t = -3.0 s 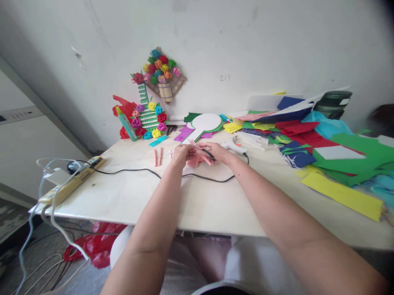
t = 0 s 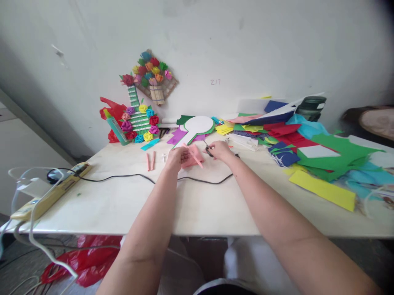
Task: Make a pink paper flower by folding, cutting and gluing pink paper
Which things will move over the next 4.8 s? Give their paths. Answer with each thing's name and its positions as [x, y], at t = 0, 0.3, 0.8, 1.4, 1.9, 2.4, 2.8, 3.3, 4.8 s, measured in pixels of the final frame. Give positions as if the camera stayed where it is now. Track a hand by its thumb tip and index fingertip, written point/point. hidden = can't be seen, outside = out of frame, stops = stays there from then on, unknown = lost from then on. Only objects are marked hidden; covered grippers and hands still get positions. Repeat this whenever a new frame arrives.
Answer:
rolled pink paper stick: [193, 156] [193, 155] [194, 155] [192, 154] [190, 146] [191, 146] [187, 144] [183, 145] [182, 144]
white corded hot glue gun: [229, 146] [229, 146] [229, 146] [229, 146] [229, 146] [229, 146] [229, 146] [221, 143] [224, 147]
right hand: [204, 151]/[207, 152] [208, 154]/[209, 153] [211, 154]/[211, 151] [193, 158]/[198, 162] [196, 155]/[199, 158] [199, 156]/[202, 157] [209, 141]/[209, 147] [217, 142]/[218, 139] [220, 145]/[223, 142]

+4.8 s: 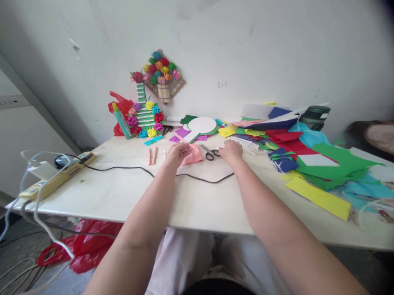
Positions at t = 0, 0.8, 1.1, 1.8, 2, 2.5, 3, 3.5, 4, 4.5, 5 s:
white corded hot glue gun: [224, 147] [227, 147] [233, 140] [218, 140] [214, 141] stops
right hand: [221, 146]/[225, 144] [229, 153]/[233, 146] [236, 146]/[239, 142] [214, 145]/[215, 148] [210, 148]/[214, 152] [209, 150]/[213, 154] stops

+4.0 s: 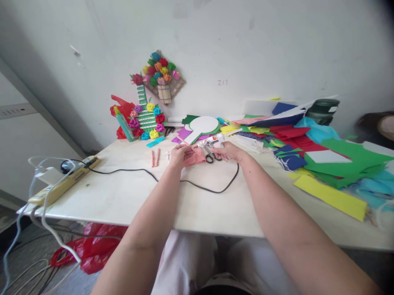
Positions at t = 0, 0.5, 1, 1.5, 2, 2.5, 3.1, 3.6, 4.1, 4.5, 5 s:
left hand: [191, 147]/[188, 147] [189, 145]/[185, 146] [186, 144]/[181, 145] [184, 143]/[181, 144] [184, 141]/[183, 141] [185, 142]/[183, 142] [185, 143]/[183, 143] [183, 143]/[181, 143] [184, 143]/[183, 143] [184, 142]/[182, 142] [180, 140]/[180, 141]
right hand: [210, 150]/[215, 154] [210, 150]/[215, 154] [210, 150]/[216, 154] [212, 150]/[218, 154] [213, 144]/[215, 150] [213, 146]/[216, 152] [211, 148]/[216, 155] [211, 149]/[217, 155] [211, 148]/[217, 155] [211, 148]/[217, 155] [214, 143]/[217, 150]

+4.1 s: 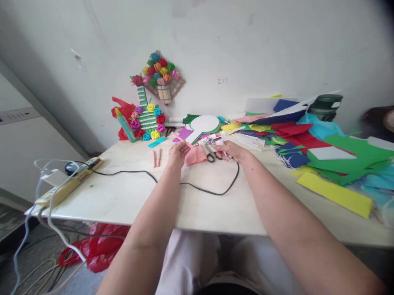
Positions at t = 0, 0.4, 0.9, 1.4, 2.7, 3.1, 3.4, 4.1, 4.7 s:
left hand: [185, 143]/[184, 142] [185, 142]/[183, 142] [181, 140]/[180, 140] [184, 141]/[183, 141] [184, 141]/[182, 141] [181, 141]/[179, 141] [181, 141]/[179, 142] [189, 143]/[190, 143] [192, 144]/[191, 145]

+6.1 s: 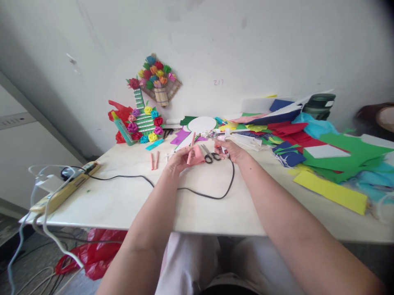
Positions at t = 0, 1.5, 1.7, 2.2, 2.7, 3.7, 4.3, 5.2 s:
white corded hot glue gun: [219, 138] [218, 138] [218, 138] [218, 138] [216, 139] [214, 139] [215, 136] [210, 140]

